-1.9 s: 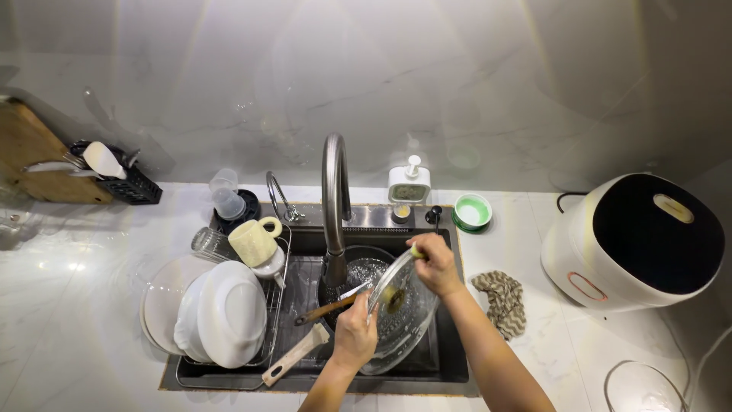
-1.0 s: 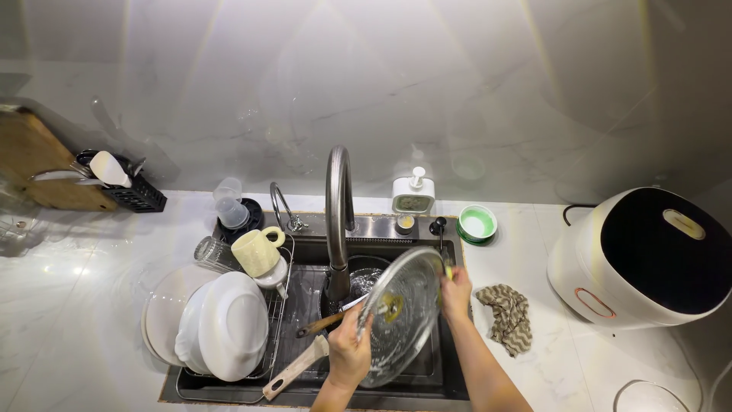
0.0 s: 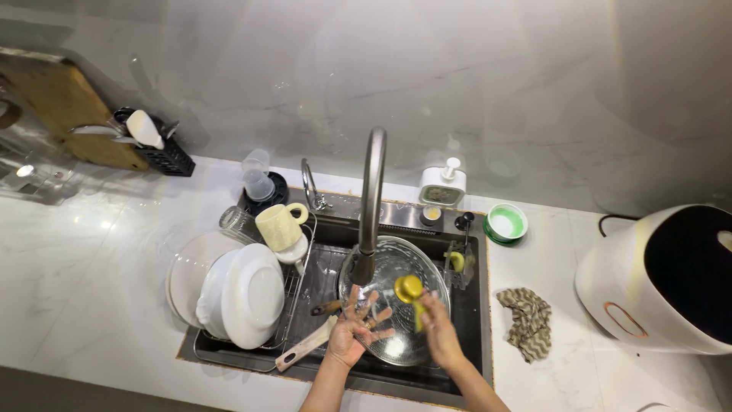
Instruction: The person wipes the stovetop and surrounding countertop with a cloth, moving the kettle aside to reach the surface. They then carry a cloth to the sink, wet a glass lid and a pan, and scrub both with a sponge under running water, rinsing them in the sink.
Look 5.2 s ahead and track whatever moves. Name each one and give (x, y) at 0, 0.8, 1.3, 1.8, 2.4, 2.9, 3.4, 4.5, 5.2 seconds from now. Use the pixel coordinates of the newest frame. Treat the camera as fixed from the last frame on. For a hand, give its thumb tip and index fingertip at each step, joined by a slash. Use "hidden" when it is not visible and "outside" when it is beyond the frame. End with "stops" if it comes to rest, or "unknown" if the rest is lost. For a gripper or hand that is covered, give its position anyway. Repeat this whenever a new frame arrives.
glass lid with yellow knob: (395, 300) (402, 295) (394, 314) (395, 317) (404, 308) (406, 294) (415, 296) (421, 284) (422, 299)
yellow sponge: (421, 312) (432, 314) (378, 288) (385, 275) (392, 262) (444, 281) (500, 203) (430, 312) (441, 277)
left hand: (363, 327)/(359, 284) (369, 325)/(372, 284) (379, 328)/(394, 299) (382, 332)/(398, 309) (386, 300)/(393, 291) (376, 298)/(382, 281) (396, 295)/(399, 283) (390, 283)/(395, 268) (406, 301)/(413, 289)
right hand: (435, 299)/(421, 292) (433, 314)/(439, 296) (379, 292)/(379, 278) (403, 256)/(403, 262) (395, 272)/(399, 249) (441, 282)/(451, 273) (500, 208)/(503, 201) (429, 313)/(434, 306) (444, 276)/(439, 268)

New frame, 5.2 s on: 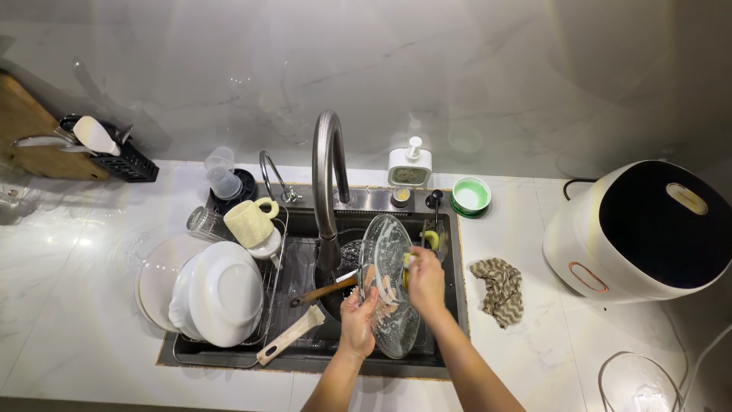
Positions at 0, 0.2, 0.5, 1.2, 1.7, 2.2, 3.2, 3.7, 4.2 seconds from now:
glass lid with yellow knob: (390, 286) (393, 281) (398, 285) (397, 273) (393, 269) (391, 293) (394, 311) (393, 313) (389, 315)
yellow sponge: (409, 261) (397, 291) (429, 267) (398, 290) (401, 315) (398, 255) (410, 251) (415, 254) (405, 272)
left hand: (373, 289)/(381, 277) (366, 287)/(371, 271) (366, 289)/(376, 276) (369, 282)/(379, 271) (363, 280)/(372, 271) (372, 312)/(382, 288) (373, 325)/(389, 305) (374, 327)/(385, 310) (381, 322)/(388, 316)
right hand: (412, 260)/(408, 252) (397, 314)/(394, 293) (434, 269)/(433, 268) (398, 314)/(402, 306) (396, 331)/(402, 320) (399, 273)/(400, 263) (419, 259)/(407, 244) (417, 263)/(414, 250) (411, 284)/(401, 269)

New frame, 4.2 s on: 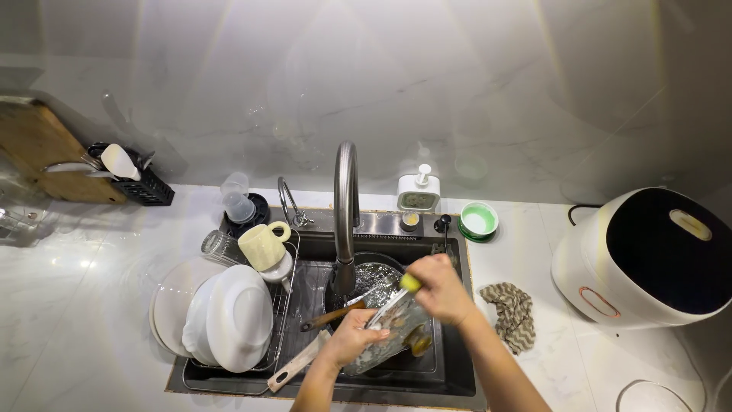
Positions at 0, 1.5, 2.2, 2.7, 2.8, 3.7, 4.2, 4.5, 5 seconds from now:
glass lid with yellow knob: (393, 326) (399, 318) (401, 310) (403, 314) (398, 319) (400, 317) (396, 309) (395, 310) (396, 316)
yellow sponge: (411, 283) (455, 268) (446, 255) (441, 258) (412, 265) (416, 261) (400, 279) (450, 255) (410, 261)
left hand: (386, 333)/(393, 327) (370, 330)/(383, 313) (376, 313)/(388, 305) (374, 316)/(386, 307) (378, 316)/(389, 308) (383, 315)/(395, 301) (393, 310)/(401, 303) (365, 312)/(378, 293) (383, 317)/(392, 302)
right hand: (417, 295)/(407, 280) (456, 265)/(448, 256) (447, 255)/(441, 247) (440, 256)/(436, 251) (414, 270)/(412, 265) (427, 269)/(419, 257) (404, 280)/(406, 272) (450, 254)/(441, 243) (410, 264)/(411, 259)

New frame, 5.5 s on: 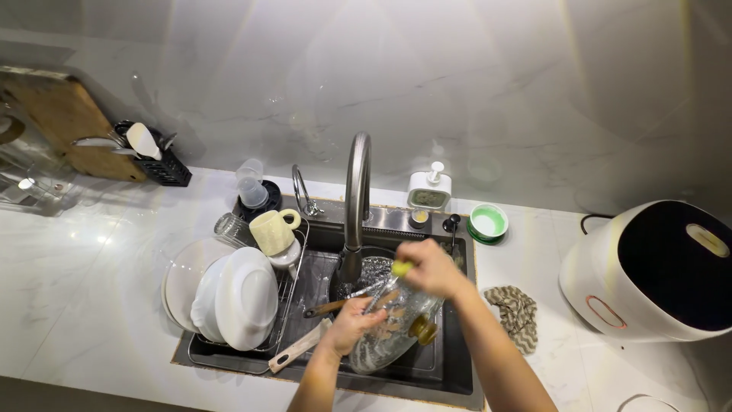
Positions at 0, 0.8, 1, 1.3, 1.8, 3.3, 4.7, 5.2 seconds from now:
glass lid with yellow knob: (398, 318) (403, 315) (405, 317) (406, 312) (412, 295) (422, 297) (431, 316) (422, 296)
yellow sponge: (401, 269) (396, 276) (443, 255) (425, 245) (439, 330) (396, 311) (437, 359) (437, 309)
left hand: (384, 313)/(394, 303) (389, 310)/(400, 300) (376, 310)/(389, 295) (379, 301)/(392, 286) (362, 285)/(377, 273) (374, 287)/(388, 279) (373, 278)/(391, 280) (382, 319)/(376, 279)
right hand: (399, 271)/(406, 269) (405, 277)/(404, 271) (443, 252)/(437, 245) (430, 250)/(428, 235) (440, 332)/(448, 309) (399, 326)/(398, 299) (449, 367)/(438, 346) (427, 319)/(430, 286)

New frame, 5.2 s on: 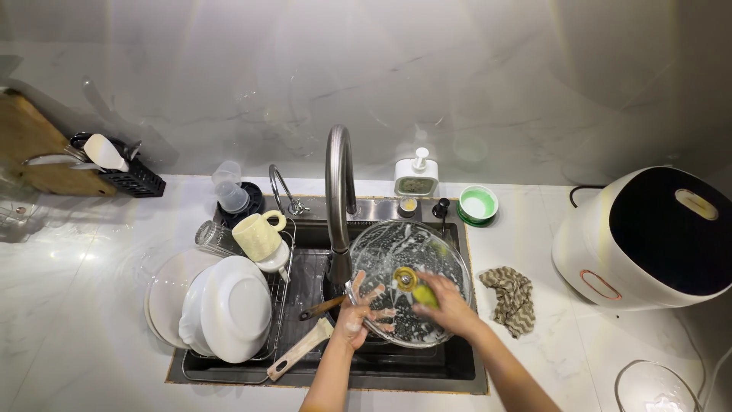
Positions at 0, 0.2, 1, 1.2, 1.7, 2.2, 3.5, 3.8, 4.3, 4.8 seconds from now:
glass lid with yellow knob: (408, 284) (398, 283) (405, 294) (405, 292) (407, 292) (407, 286) (409, 303) (411, 310) (414, 304) (400, 296)
yellow sponge: (424, 295) (374, 295) (376, 284) (377, 281) (378, 275) (401, 271) (381, 247) (405, 251) (397, 243) (436, 260)
left hand: (370, 311)/(361, 271) (359, 315)/(349, 272) (364, 328)/(357, 282) (364, 320)/(357, 275) (368, 320)/(364, 280) (369, 319)/(361, 277) (369, 330)/(363, 289) (371, 332)/(364, 292) (377, 330)/(368, 287) (364, 313)/(363, 274)
right hand: (415, 307)/(416, 273) (372, 319)/(363, 297) (396, 272)/(394, 247) (370, 300)/(353, 279) (379, 287)/(384, 260) (401, 288)/(402, 272) (378, 262)/(384, 257) (399, 249)/(404, 245) (392, 259)/(394, 249) (433, 263)/(440, 254)

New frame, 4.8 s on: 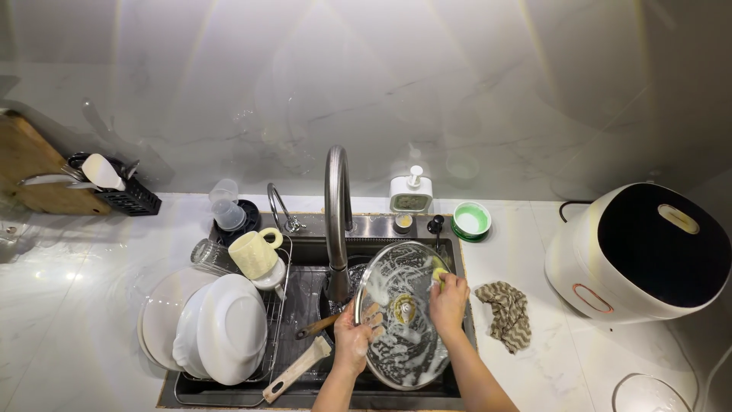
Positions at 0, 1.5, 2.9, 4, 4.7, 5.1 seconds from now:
glass lid with yellow knob: (406, 315) (403, 325) (395, 330) (393, 334) (397, 320) (393, 323)
yellow sponge: (439, 277) (394, 264) (393, 287) (401, 268) (434, 262) (413, 268)
left hand: (371, 333)/(369, 294) (372, 321)/(380, 286) (372, 321)/(379, 284) (369, 329)/(379, 291) (362, 323)/(362, 307) (365, 321)/(365, 304)
right hand: (436, 280)/(443, 271) (390, 286)/(388, 279) (398, 291)/(393, 278) (396, 296)/(394, 287) (432, 262)/(435, 253) (410, 272)/(408, 261)

